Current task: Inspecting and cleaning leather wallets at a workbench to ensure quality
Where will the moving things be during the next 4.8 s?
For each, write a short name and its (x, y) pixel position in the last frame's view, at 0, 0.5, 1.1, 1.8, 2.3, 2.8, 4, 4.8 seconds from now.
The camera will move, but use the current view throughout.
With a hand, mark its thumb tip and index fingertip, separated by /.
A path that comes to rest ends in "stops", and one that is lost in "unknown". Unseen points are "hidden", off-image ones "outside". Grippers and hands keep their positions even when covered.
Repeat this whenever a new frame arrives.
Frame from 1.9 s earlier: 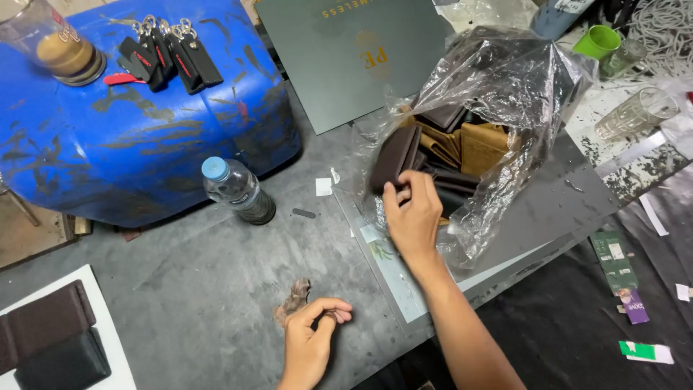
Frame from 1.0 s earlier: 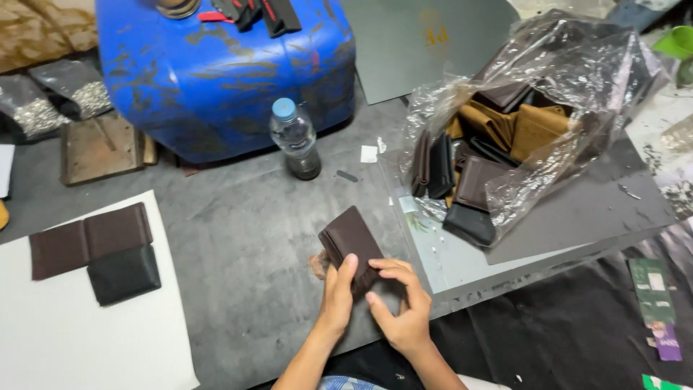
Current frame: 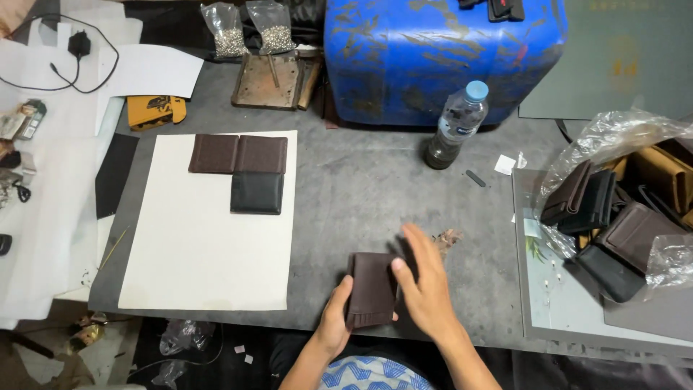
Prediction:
dark brown leather wallet: (372, 288) (393, 276) (360, 277) (359, 267) (355, 256) (353, 249) stops
stained gray-brown rag: (446, 241) (446, 241) (446, 241) (364, 285) (375, 286) (384, 286) (406, 296) (398, 296)
left hand: (349, 276)/(385, 281) (331, 259)/(353, 244) (337, 265)/(347, 252) (333, 255)/(360, 238) (316, 246)/(346, 230) (330, 241)/(324, 222) (400, 293)/(400, 280) (385, 290)/(394, 282)
right hand: (397, 260)/(402, 228) (411, 287)/(421, 282) (428, 273)/(427, 263) (359, 299)/(371, 263) (341, 323)/(335, 287) (382, 295)/(398, 270) (417, 295)/(411, 285) (421, 298)/(416, 313)

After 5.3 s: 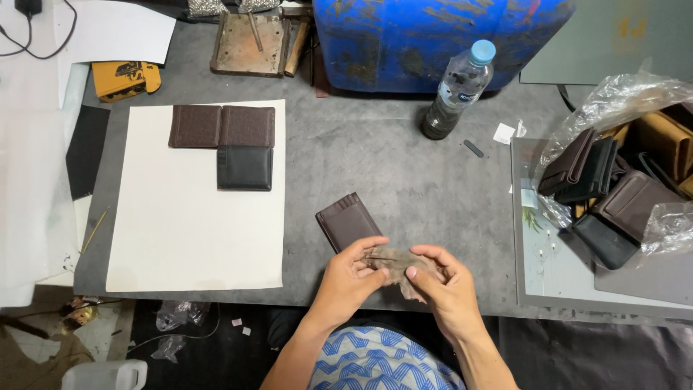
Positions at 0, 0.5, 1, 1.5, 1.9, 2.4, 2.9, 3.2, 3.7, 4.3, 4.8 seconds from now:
stained gray-brown rag: (398, 269) (396, 271) (391, 272) (406, 260) (408, 251) (414, 256) (430, 235) (445, 212) (473, 176) (449, 215) (442, 234)
clear plastic bottle with blue cap: (458, 90) (458, 90) (458, 90) (458, 90) (458, 90) (458, 90) (458, 90) (458, 90) (460, 89) (377, 201) (371, 211)
left hand: (388, 272)/(391, 241) (381, 274)/(387, 270) (385, 267)/(394, 260) (391, 262)/(404, 255) (400, 255)/(403, 263) (401, 251)/(401, 251) (417, 227)/(413, 237) (421, 191)/(419, 199) (476, 110)/(454, 72) (374, 224)/(394, 181) (362, 200)/(396, 195)
right hand: (408, 271)/(411, 253) (413, 271)/(410, 279) (403, 275)/(394, 251) (411, 266)/(398, 262) (413, 261)/(414, 236) (404, 261)/(412, 258) (423, 237)/(417, 226) (445, 209)/(436, 203) (477, 175)/(474, 168) (449, 215)/(442, 208) (440, 231)/(429, 225)

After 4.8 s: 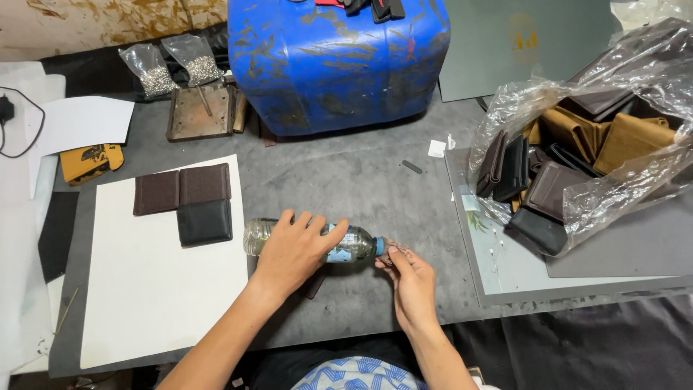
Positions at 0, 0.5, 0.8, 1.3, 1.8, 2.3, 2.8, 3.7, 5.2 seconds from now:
dark brown leather wallet: (312, 285) (312, 285) (312, 285) (312, 285) (312, 285) (302, 259) (332, 267) stops
stained gray-brown rag: (394, 251) (396, 252) (398, 247) (410, 235) (411, 233) (377, 253) (367, 258) hidden hidden
clear plastic bottle with blue cap: (316, 242) (319, 241) (322, 237) (354, 190) (381, 134) stops
left hand: (311, 233)/(339, 223) (315, 230)/(345, 224) (314, 233)/(345, 217) (360, 216)/(352, 174) (401, 156)/(383, 125) (295, 256)/(286, 233) (329, 277)/(314, 253) (338, 302)/(316, 255) (337, 298)/(312, 254)
right hand: (391, 249)/(382, 244) (396, 249)/(388, 247) (397, 244)/(390, 236) (414, 236)/(412, 228) (416, 235)/(416, 224) (381, 253)/(380, 243) (372, 256)/(363, 249) (352, 254)/(342, 248) (368, 261)/(355, 256)

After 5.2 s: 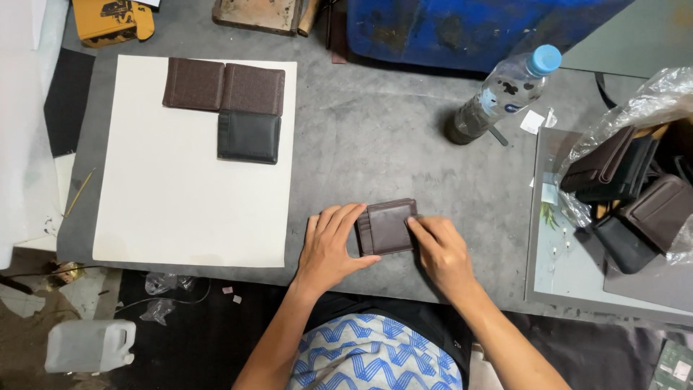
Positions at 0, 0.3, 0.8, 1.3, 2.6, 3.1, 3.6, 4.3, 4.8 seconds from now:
left hand: (379, 259)/(364, 206) (379, 259)/(364, 206) (361, 257)/(362, 208) (367, 262)/(361, 208) (369, 259)/(363, 208) (364, 259)/(362, 206) (366, 257)/(352, 197) stops
right hand: (421, 229)/(409, 220) (418, 238)/(406, 229) (372, 266)/(369, 251) (417, 253)/(412, 238) (406, 228)/(398, 212) (386, 225)/(376, 210) (380, 219)/(363, 208) (423, 251)/(418, 234) (423, 249)/(415, 230)

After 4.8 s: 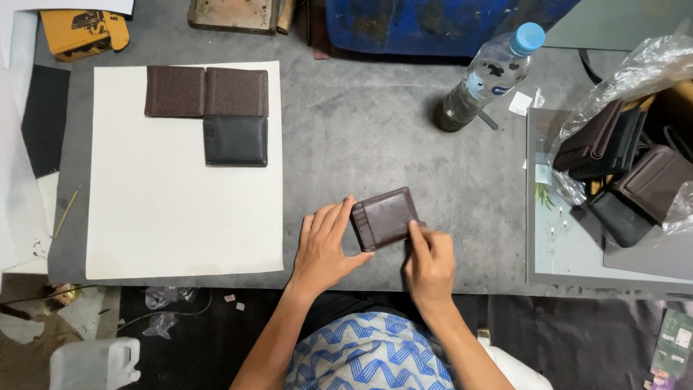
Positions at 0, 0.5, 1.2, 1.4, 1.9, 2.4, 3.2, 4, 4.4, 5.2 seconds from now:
dark brown leather wallet: (384, 218) (388, 209) (379, 209) (389, 205) (384, 213) (408, 223) (402, 222) (406, 210) (438, 206) (446, 220)
stained gray-brown rag: (419, 225) hidden hidden hidden hidden (428, 233) (374, 199) (371, 200) (356, 219) (365, 221)
brown leather card holder insert: hidden hidden hidden hidden hidden hidden (362, 225) (359, 227) (356, 232) (351, 240)
left hand: (367, 255)/(350, 196) (371, 253)/(356, 196) (372, 254)/(355, 197) (369, 254)/(355, 197) (372, 255)/(354, 197) (383, 254)/(344, 203) (361, 216)/(363, 227) (361, 224)/(365, 232) (360, 223)/(366, 230) (346, 239)/(350, 241)
right hand: (423, 239)/(414, 221) (390, 236)/(381, 219) (410, 208)/(403, 192) (381, 215)/(366, 203) (422, 230)/(414, 210) (430, 236)/(423, 224) (382, 197)/(367, 193) (385, 198)/(366, 194) (364, 216)/(353, 210) (372, 226)/(362, 221)

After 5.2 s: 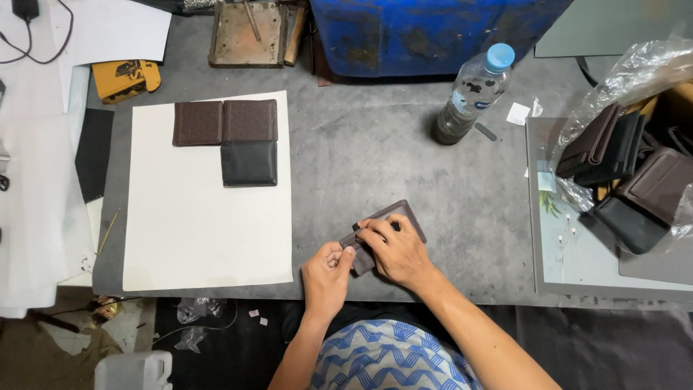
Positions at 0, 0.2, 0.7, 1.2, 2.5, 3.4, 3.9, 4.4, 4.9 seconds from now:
stained gray-brown rag: (361, 233) (360, 233) (433, 231) (440, 241) (402, 245) hidden hidden (413, 218) (412, 223)
brown leather card holder insert: (353, 252) (336, 258) (379, 226) (398, 225) (382, 242) (387, 234) (387, 224) stops
left hand: (348, 251)/(352, 253) (316, 261)/(320, 262) (368, 252)/(363, 238) (396, 227)/(401, 187) (364, 232)/(353, 237) (364, 244)/(365, 257) (363, 234)/(366, 248) (362, 235)/(361, 251) (368, 238)/(356, 246)
right hand: (366, 238)/(359, 234) (377, 233)/(359, 231) (437, 233)/(428, 221) (444, 245)/(436, 232) (401, 259)/(391, 252) (403, 241)/(393, 235) (394, 253)/(382, 243) (420, 232)/(408, 222) (417, 231)/(408, 222)

